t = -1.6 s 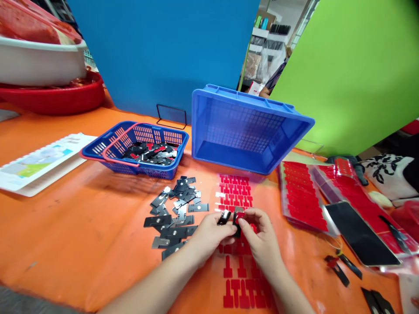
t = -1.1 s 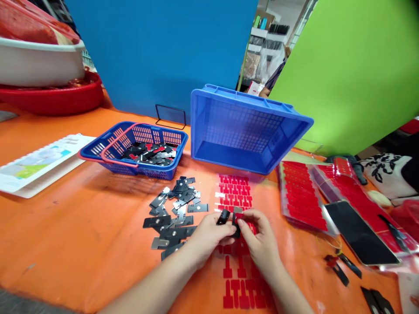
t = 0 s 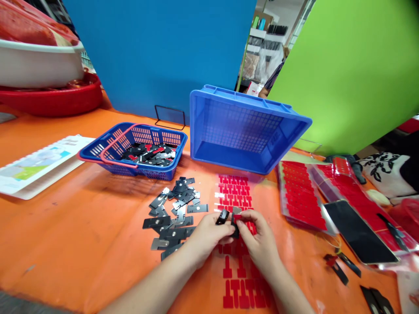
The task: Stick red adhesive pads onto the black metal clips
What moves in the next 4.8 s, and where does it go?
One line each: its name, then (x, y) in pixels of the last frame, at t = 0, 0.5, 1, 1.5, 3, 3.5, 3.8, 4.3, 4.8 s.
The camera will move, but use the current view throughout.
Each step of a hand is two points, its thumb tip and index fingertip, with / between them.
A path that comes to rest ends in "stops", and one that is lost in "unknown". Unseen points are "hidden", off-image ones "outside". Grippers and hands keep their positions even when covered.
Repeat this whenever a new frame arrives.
bunch of black metal clips: (226, 220) (226, 220) (226, 220) (228, 223) (229, 224) (207, 204) (204, 210) (200, 207) (173, 194)
red adhesive pad: (238, 218) (237, 219) (236, 222) (237, 219) (239, 222) (215, 197) (209, 199) (205, 201) hidden
left hand: (238, 228)/(232, 227) (238, 228)/(230, 227) (239, 224)/(235, 224) (242, 229)/(233, 229) (242, 231)/(242, 229) (216, 208)/(218, 201) (211, 199)/(215, 205) (202, 195)/(208, 199) (174, 182)/(177, 177)
right hand: (242, 223)/(240, 217) (244, 223)/(239, 219) (241, 228)/(234, 221) (244, 216)/(243, 216) (249, 210)/(240, 222) (226, 195)/(221, 197) (216, 196)/(216, 204) (217, 195)/(214, 202) (205, 213)/(205, 214)

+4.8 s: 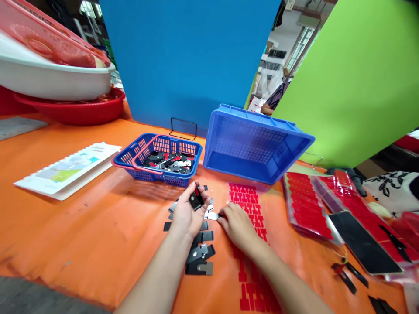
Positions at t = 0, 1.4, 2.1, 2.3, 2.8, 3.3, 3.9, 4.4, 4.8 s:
bunch of black metal clips: (196, 198) (242, 234) stops
black metal clip: (213, 215) (251, 228) (251, 229) (251, 229) (257, 232) stops
red adhesive pad: hidden (259, 246) (259, 246) (260, 246) (273, 222) (257, 227) stops
left hand: (198, 186)/(199, 183) (254, 233)/(251, 227) (251, 236)/(250, 227) (250, 241)/(250, 227) (259, 236)/(256, 231) stops
right hand: (221, 218)/(221, 218) (262, 250)/(259, 243) (264, 251)/(260, 246) (263, 245)/(262, 249) (275, 228)/(276, 223) (260, 231)/(259, 225) unknown

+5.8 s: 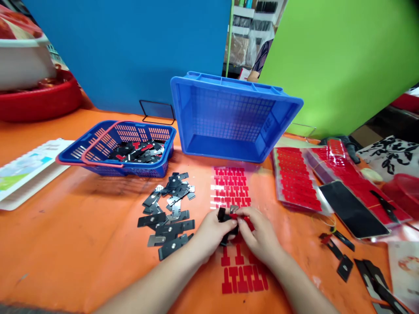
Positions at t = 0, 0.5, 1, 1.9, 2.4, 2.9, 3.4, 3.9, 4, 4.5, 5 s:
bunch of black metal clips: (224, 223) (225, 225) (226, 224) (227, 226) (220, 225) (223, 229) (221, 225) (224, 238) (218, 228) (218, 213) (218, 213)
black metal clip: (345, 268) (345, 268) (345, 268) hidden hidden hidden (348, 271) (254, 234) (236, 226) (232, 219) (234, 218)
left hand: (239, 220)/(237, 216) (242, 223)/(239, 222) (242, 223)/(239, 223) (241, 225)/(237, 218) (233, 218)/(229, 219) (237, 219)/(237, 215) (233, 216)/(234, 210) (243, 228)/(245, 230) (237, 221)/(235, 224) (231, 213)/(226, 218) (230, 215)/(227, 219)
right hand: (242, 221)/(235, 217) (241, 211)/(240, 212) (241, 211)/(240, 213) (290, 211)/(282, 206) (351, 282)/(328, 261) (362, 286)/(334, 263) (370, 289)/(344, 270) (270, 246)/(260, 239) (250, 239)/(240, 233) (240, 225)/(238, 237) (239, 226)/(239, 237)

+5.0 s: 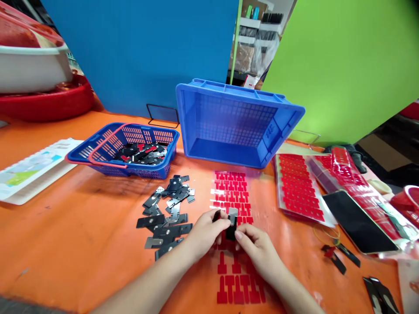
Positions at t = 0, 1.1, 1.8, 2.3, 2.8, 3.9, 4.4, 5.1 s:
bunch of black metal clips: (217, 218) (219, 219) (212, 211) (192, 208) (154, 202) (212, 217) (225, 232) (227, 230)
black metal clip: (232, 224) (234, 225) (262, 239) (360, 278) stops
black metal clip: hidden hidden hidden (179, 265) (174, 271) (221, 216) (236, 235) (238, 234)
left hand: (229, 221)/(225, 225) (232, 228)/(226, 231) (221, 209)/(226, 209) (196, 194)/(199, 185) (177, 201)/(187, 194) (225, 216)/(227, 221) (241, 235)/(243, 239) (242, 240)/(242, 236)
right hand: (237, 232)/(237, 244) (240, 230)/(241, 244) (270, 252)/(269, 265) (271, 291)/(266, 280) (192, 270)/(191, 268) (233, 289)/(230, 275) (235, 291)/(234, 282) (262, 281)/(259, 281)

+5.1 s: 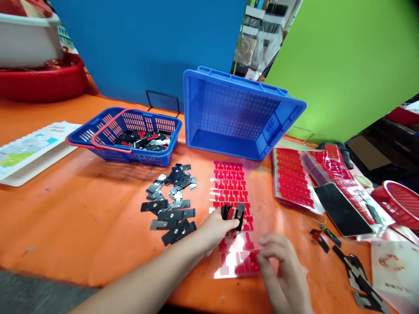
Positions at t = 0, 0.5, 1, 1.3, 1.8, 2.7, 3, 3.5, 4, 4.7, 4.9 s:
red adhesive pad: (256, 256) (239, 209) stops
right hand: (260, 254)/(258, 253) (243, 209)/(244, 205) (243, 211)/(242, 207) (242, 211)/(242, 208) (242, 212)/(242, 209) (242, 212)/(241, 211) (242, 213)/(241, 212) (242, 213)/(242, 209) stops

